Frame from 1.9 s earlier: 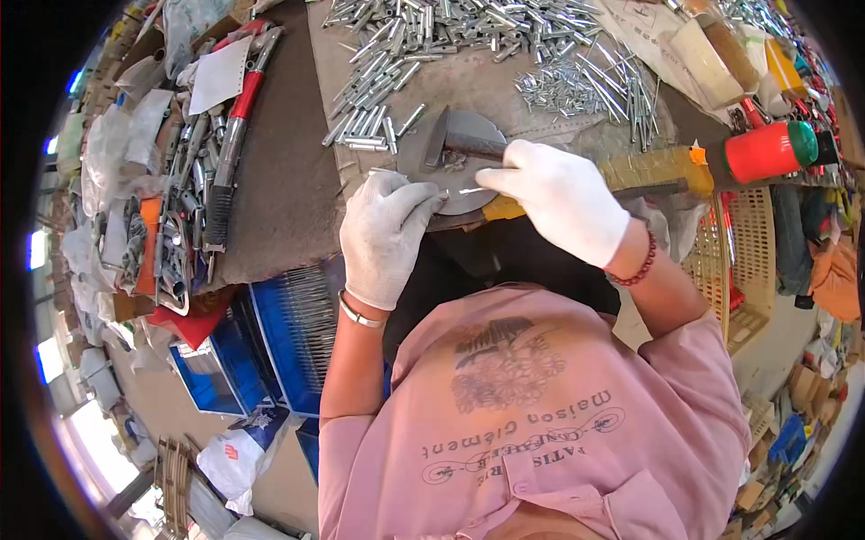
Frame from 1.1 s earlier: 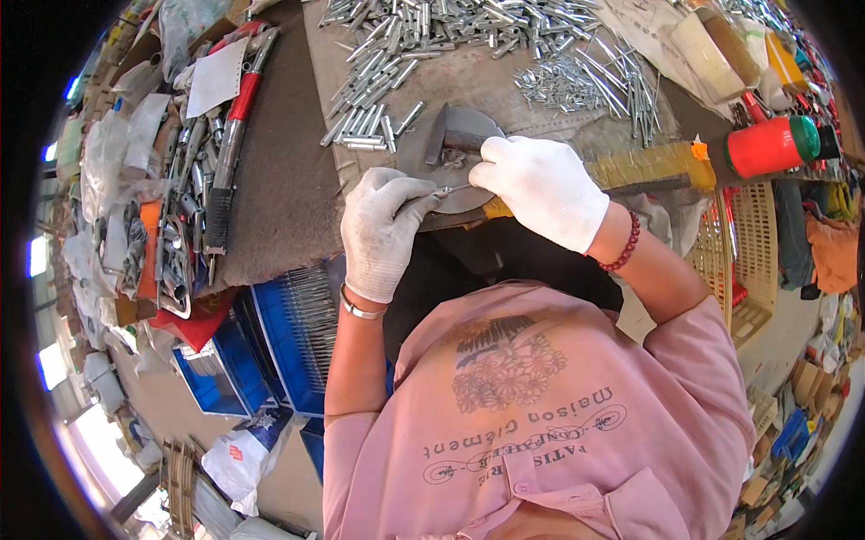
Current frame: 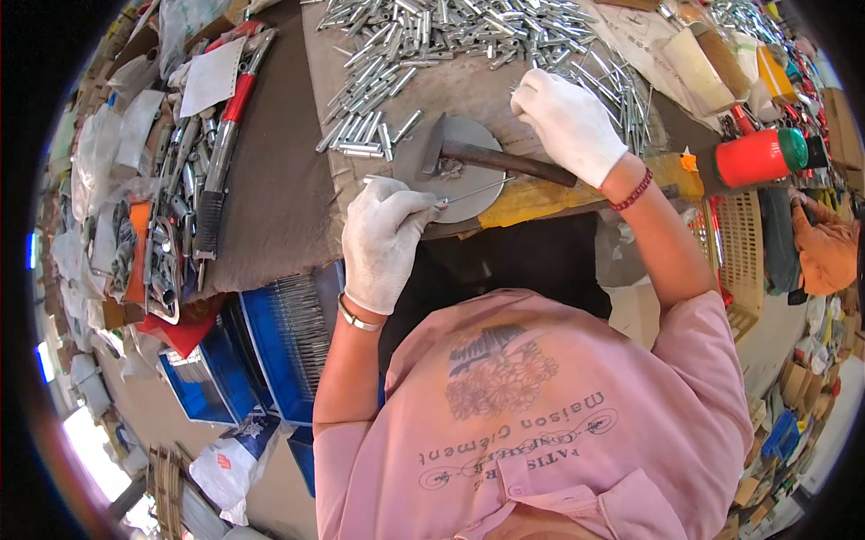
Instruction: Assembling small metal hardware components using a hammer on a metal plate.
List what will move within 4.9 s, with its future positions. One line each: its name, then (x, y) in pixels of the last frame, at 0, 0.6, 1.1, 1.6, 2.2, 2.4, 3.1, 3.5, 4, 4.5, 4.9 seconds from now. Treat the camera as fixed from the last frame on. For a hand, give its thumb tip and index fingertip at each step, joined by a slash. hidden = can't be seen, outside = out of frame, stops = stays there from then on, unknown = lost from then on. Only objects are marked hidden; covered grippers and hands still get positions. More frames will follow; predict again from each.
silver metal sleeve: (441, 202) (442, 202) (441, 202) (441, 201) (441, 205) (441, 212) (409, 220) (306, 303) hidden hidden hidden
thin metal rod: (478, 189) hidden hidden (484, 191) (477, 196) (471, 216) (444, 262) (344, 311) hidden hidden hidden
left hand: (429, 215)/(426, 205) (434, 215)/(431, 210) (435, 211)/(429, 206) (434, 216)/(430, 205) (433, 217)/(428, 205) (431, 220)/(428, 204) (423, 247)/(391, 214) (319, 309)/(303, 302) (305, 329)/(292, 331) (272, 251)/(265, 244) (375, 190)/(386, 174)
right hand: (526, 113)/(528, 111) (456, 183)/(423, 156) (445, 196)/(413, 174) (531, 187)/(510, 142) (510, 196)/(497, 172) (499, 224)/(505, 216) (463, 284)/(450, 256) (513, 206)/(483, 170) (511, 196)/(490, 167) (491, 224)/(467, 206) (599, 157)/(599, 145)

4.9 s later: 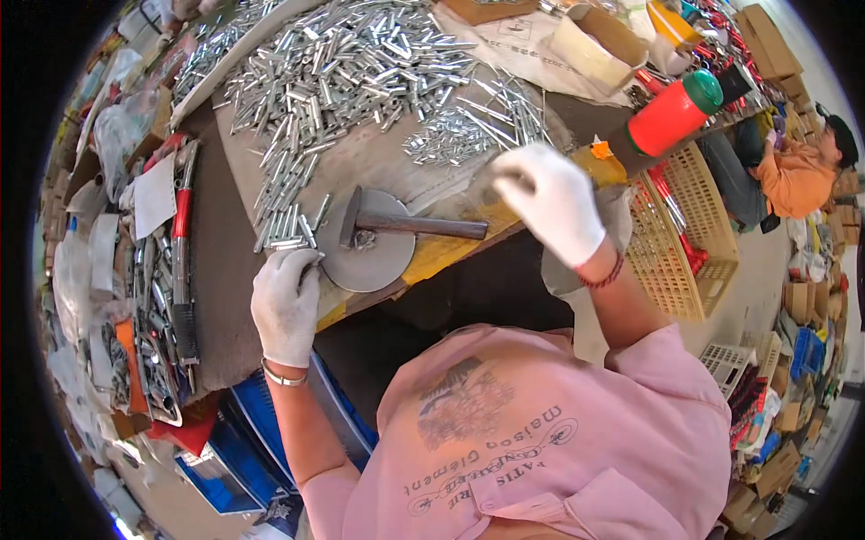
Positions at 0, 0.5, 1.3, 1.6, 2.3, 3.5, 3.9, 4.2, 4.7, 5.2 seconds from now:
hammer with dark handle: (401, 224) (401, 224) (401, 224) (401, 224) (401, 224) (401, 224) (401, 224) (383, 210) (377, 263) (378, 219)
silver metal sleeve: (314, 258) (356, 266) (366, 266) (366, 268) (363, 281) (365, 274) stops
thin metal rod: hidden (487, 111) (388, 257) (386, 257) (393, 258) hidden hidden (399, 251) (418, 241) (400, 253)
left hand: (314, 273)/(318, 256) (353, 275)/(350, 260) (360, 276)/(354, 267) (359, 277)/(353, 269) (358, 288)/(354, 280) (362, 287)/(358, 276) stops
right hand: (504, 182)/(501, 170) (514, 123)/(502, 112) (420, 250)/(413, 250) (417, 249)/(410, 249) (438, 206)/(434, 205) (375, 255)/(340, 246) (369, 267)/(331, 258) (427, 218)/(399, 194) (444, 259)/(395, 259) (421, 229)/(399, 209)

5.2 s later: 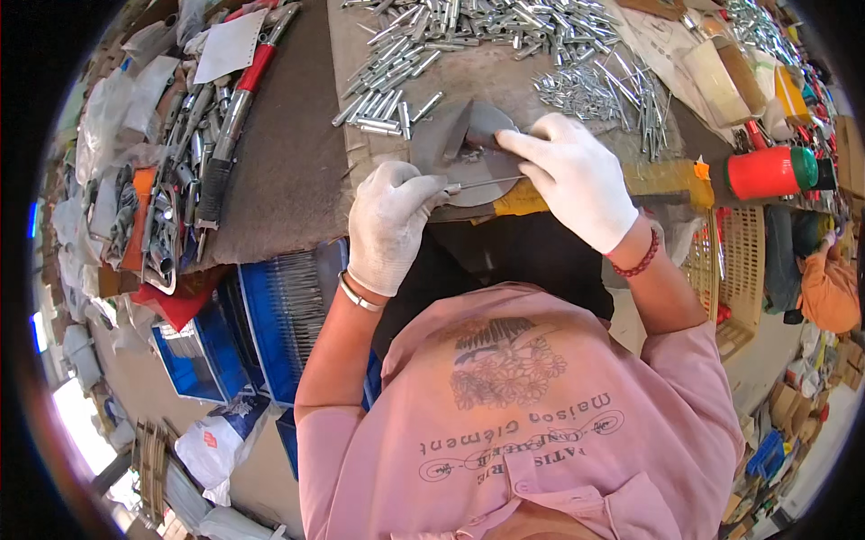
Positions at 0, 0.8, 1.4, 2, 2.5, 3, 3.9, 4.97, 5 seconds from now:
silver metal sleeve: (451, 188) (446, 196) (300, 296) hidden hidden hidden hidden hidden hidden
thin metal rod: (492, 181) (468, 237) hidden hidden hidden hidden hidden hidden hidden
silver metal sleeve: hidden hidden hidden hidden hidden (439, 162) (452, 180) (453, 188) (453, 187)
thin metal rod: hidden hidden hidden hidden hidden (616, 84) (478, 180) (490, 180) (489, 179)
left hand: (441, 197)/(441, 183) (443, 229)/(414, 184) (310, 300)/(296, 299) (299, 303)/(294, 311) (363, 141)/(366, 125) (433, 173)/(434, 165) (439, 187)/(438, 177) (440, 196)/(440, 187) (442, 195)/(442, 186)
right hand: (524, 165)/(511, 136) (482, 271)/(477, 259) (521, 183)/(502, 155) (521, 190)/(500, 166) (507, 216)/(485, 198) (632, 125)/(634, 110) (519, 184)/(513, 182) (566, 132)/(564, 128) (581, 121)/(579, 119)

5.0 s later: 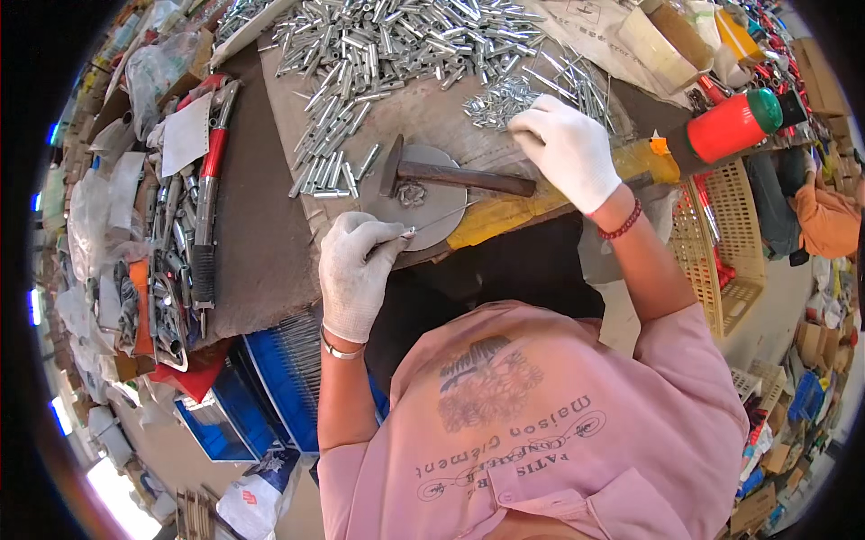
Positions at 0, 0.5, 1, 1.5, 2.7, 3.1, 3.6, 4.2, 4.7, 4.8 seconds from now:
hammer with dark handle: (446, 174) (446, 174) (446, 174) (446, 174) (446, 174) (434, 199) (440, 198) (424, 161) (440, 174) (440, 174)
thin metal rod: (441, 216) (444, 216) hidden hidden hidden (449, 220) (437, 214) (438, 228) (439, 240) (439, 247)
right hand: (520, 134)/(517, 132) (474, 127)/(477, 128) (434, 188)/(432, 184) (419, 211)/(376, 194) (458, 187)/(447, 174) (500, 219)/(458, 192) (498, 226)/(456, 206) (479, 187)/(446, 167) (462, 245)/(463, 238) (456, 261)/(451, 250)

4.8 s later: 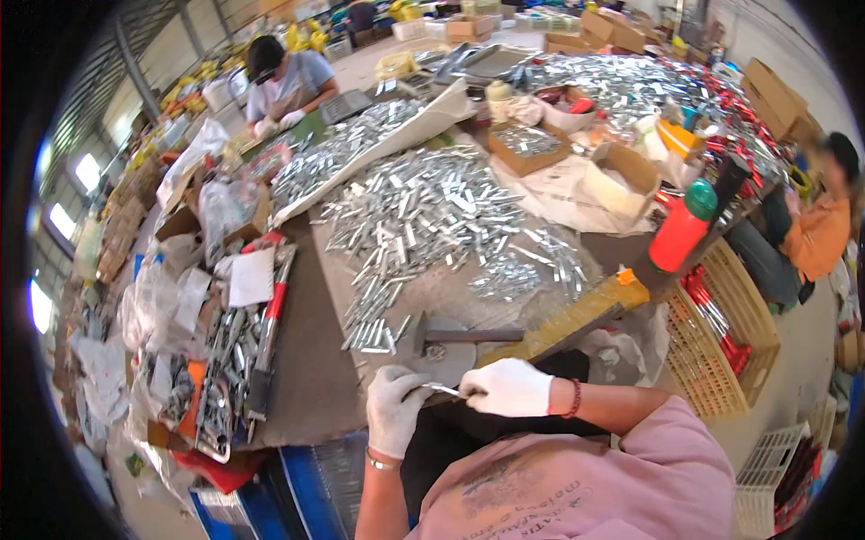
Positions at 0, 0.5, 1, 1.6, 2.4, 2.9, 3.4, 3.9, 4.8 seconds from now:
silver metal sleeve: (435, 386) (424, 404) (392, 400) (350, 507) hidden hidden hidden hidden hidden
thin metal rod: (457, 393) (447, 425) (422, 421) hidden hidden hidden hidden hidden hidden
silver metal sleeve: hidden hidden hidden hidden hidden hidden (369, 374) (421, 383) (432, 390)
left hand: (425, 389)/(423, 378) (421, 419)/(399, 390) (400, 416)/(373, 395) (357, 505)/(348, 510) (307, 415)/(298, 409) (395, 328)/(390, 323) (379, 374)/(376, 367) (429, 383)/(426, 374) (432, 397)/(428, 391)
right hand: (471, 402)/(467, 395) (454, 434)/(446, 431) (439, 438)/(430, 426) (478, 348)/(464, 332) (470, 377)/(452, 369) (500, 365)/(485, 358) (570, 302)/(582, 294) (597, 289)/(596, 287) (463, 378)/(463, 378)

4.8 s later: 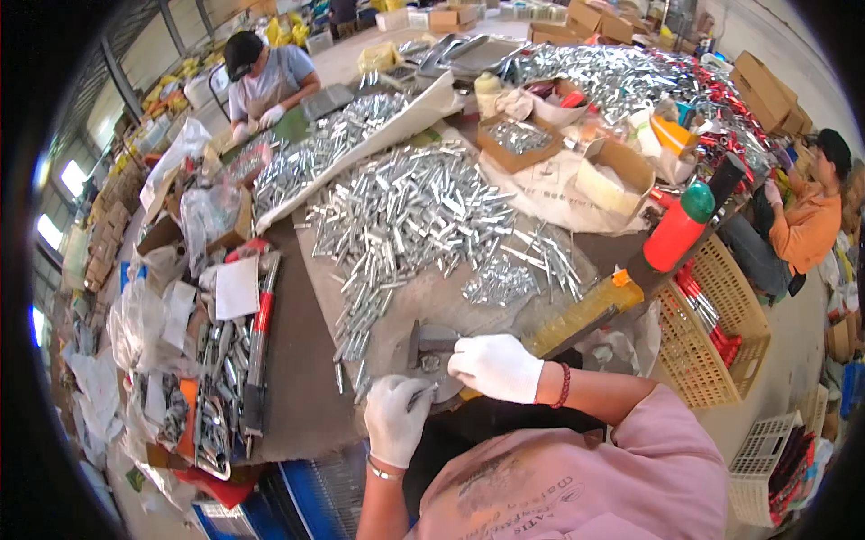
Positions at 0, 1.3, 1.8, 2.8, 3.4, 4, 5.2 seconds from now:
thin metal rod: (446, 378) (442, 373) (462, 359) hidden hidden hidden hidden
left hand: (429, 395)/(425, 390) (429, 386)/(427, 378) (433, 381)/(429, 373) (440, 368)/(437, 367) (446, 370)/(437, 368) (448, 379)/(442, 371) (444, 372)/(437, 372)
right hand: (461, 375)/(460, 374) (451, 367)/(452, 368) (520, 289)/(517, 283) (466, 346)/(438, 337) (459, 355)/(424, 348) (451, 368)/(420, 363) (469, 353)/(426, 342)

